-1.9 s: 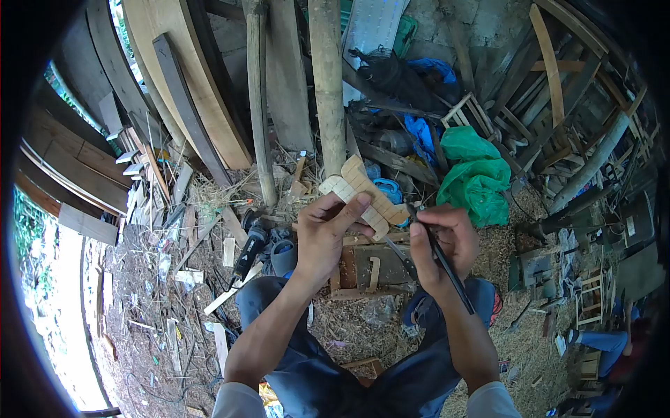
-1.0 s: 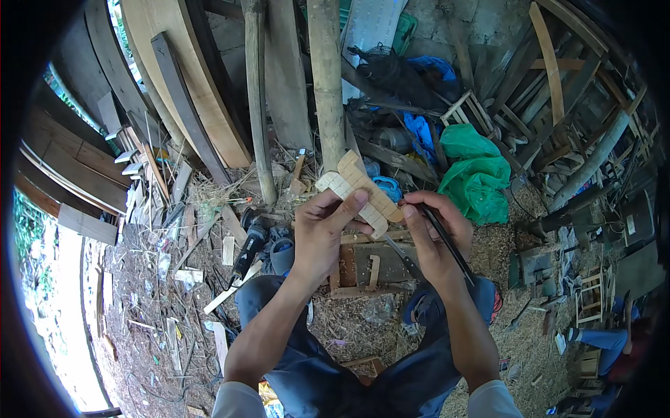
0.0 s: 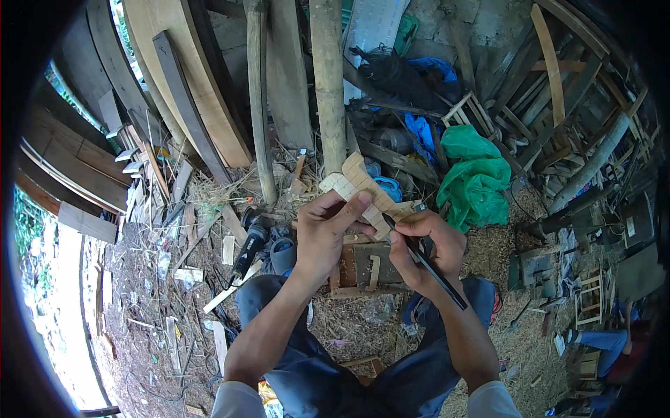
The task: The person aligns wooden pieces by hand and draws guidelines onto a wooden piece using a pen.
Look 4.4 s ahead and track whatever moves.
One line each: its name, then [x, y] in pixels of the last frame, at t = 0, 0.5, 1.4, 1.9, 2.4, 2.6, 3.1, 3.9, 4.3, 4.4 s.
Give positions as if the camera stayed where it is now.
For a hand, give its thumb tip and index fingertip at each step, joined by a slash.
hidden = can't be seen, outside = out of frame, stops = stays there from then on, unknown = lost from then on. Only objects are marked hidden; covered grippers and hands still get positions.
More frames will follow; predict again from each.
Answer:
black pen: [428, 264] [428, 264] [428, 261] [427, 259] [427, 259] [426, 260] [456, 240] [441, 239] stops
left hand: [365, 194]/[372, 191] [363, 194]/[371, 191] [367, 196]/[374, 193] [370, 197]/[376, 194] [369, 198]/[376, 196] [370, 199]/[375, 195] [371, 198]/[375, 194] [353, 186]/[379, 198] [348, 185]/[378, 198] [347, 185]/[378, 197]
right hand: [395, 235]/[404, 230] [393, 235]/[404, 227] [395, 234]/[405, 228] [393, 232]/[403, 224] [394, 234]/[405, 228] [392, 233]/[403, 224] [422, 203]/[422, 194] [403, 212]/[402, 200] stops

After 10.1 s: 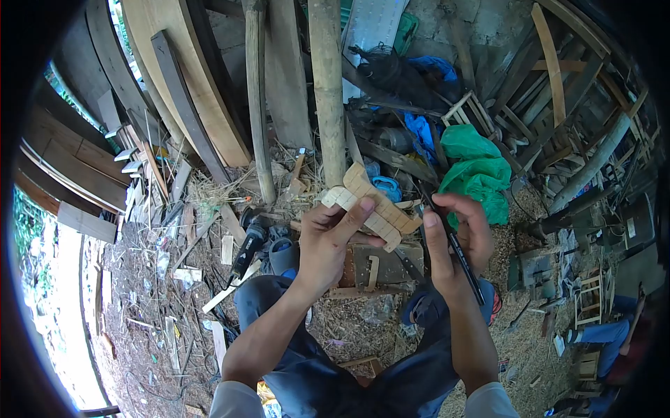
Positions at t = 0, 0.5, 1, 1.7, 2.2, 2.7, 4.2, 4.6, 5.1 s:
left hand: [365, 201]/[377, 198] [367, 200]/[378, 200] [365, 201]/[377, 199] [367, 201]/[377, 197] [367, 201]/[377, 197] [367, 199]/[377, 196] [368, 204]/[380, 203] [351, 197]/[380, 205] [358, 202]/[377, 200]
right hand: [431, 213]/[440, 198] [417, 228]/[429, 219] [427, 220]/[432, 209] [418, 211]/[420, 196] [409, 217]/[405, 203] stops

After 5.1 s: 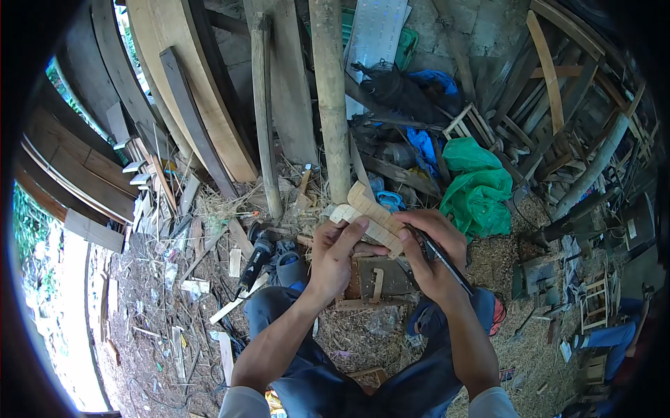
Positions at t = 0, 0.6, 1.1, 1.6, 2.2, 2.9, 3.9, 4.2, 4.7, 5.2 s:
left hand: [360, 217]/[378, 215] [362, 217]/[378, 216] [364, 216]/[377, 215] [364, 217]/[378, 216] [363, 218]/[378, 214] [364, 218]/[377, 214] [363, 218]/[379, 215] [365, 219]/[378, 210] [366, 218]/[378, 202] [363, 215]/[376, 203]
right hand: [407, 232]/[403, 216] [406, 233]/[401, 217] [408, 234]/[402, 217] [405, 233]/[402, 217] [406, 232]/[402, 217] [406, 233]/[402, 216] [406, 232]/[402, 217] [406, 232]/[401, 217] [408, 233]/[402, 217] [386, 253]/[400, 214]

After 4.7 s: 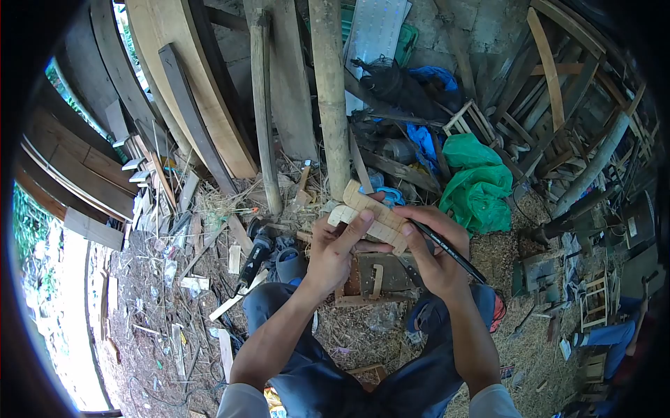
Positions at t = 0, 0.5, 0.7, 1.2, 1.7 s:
black pen: [448, 250] [436, 252] [439, 251] [456, 261] [454, 278]
left hand: [365, 212]/[377, 196] [362, 209]/[376, 197] [366, 212]/[376, 197] [383, 242]/[384, 193] [372, 243]/[382, 195]
right hand: [408, 227]/[402, 211] [386, 248]/[400, 208] [390, 246]/[401, 209] [399, 252]/[417, 213] [414, 251]/[422, 217]

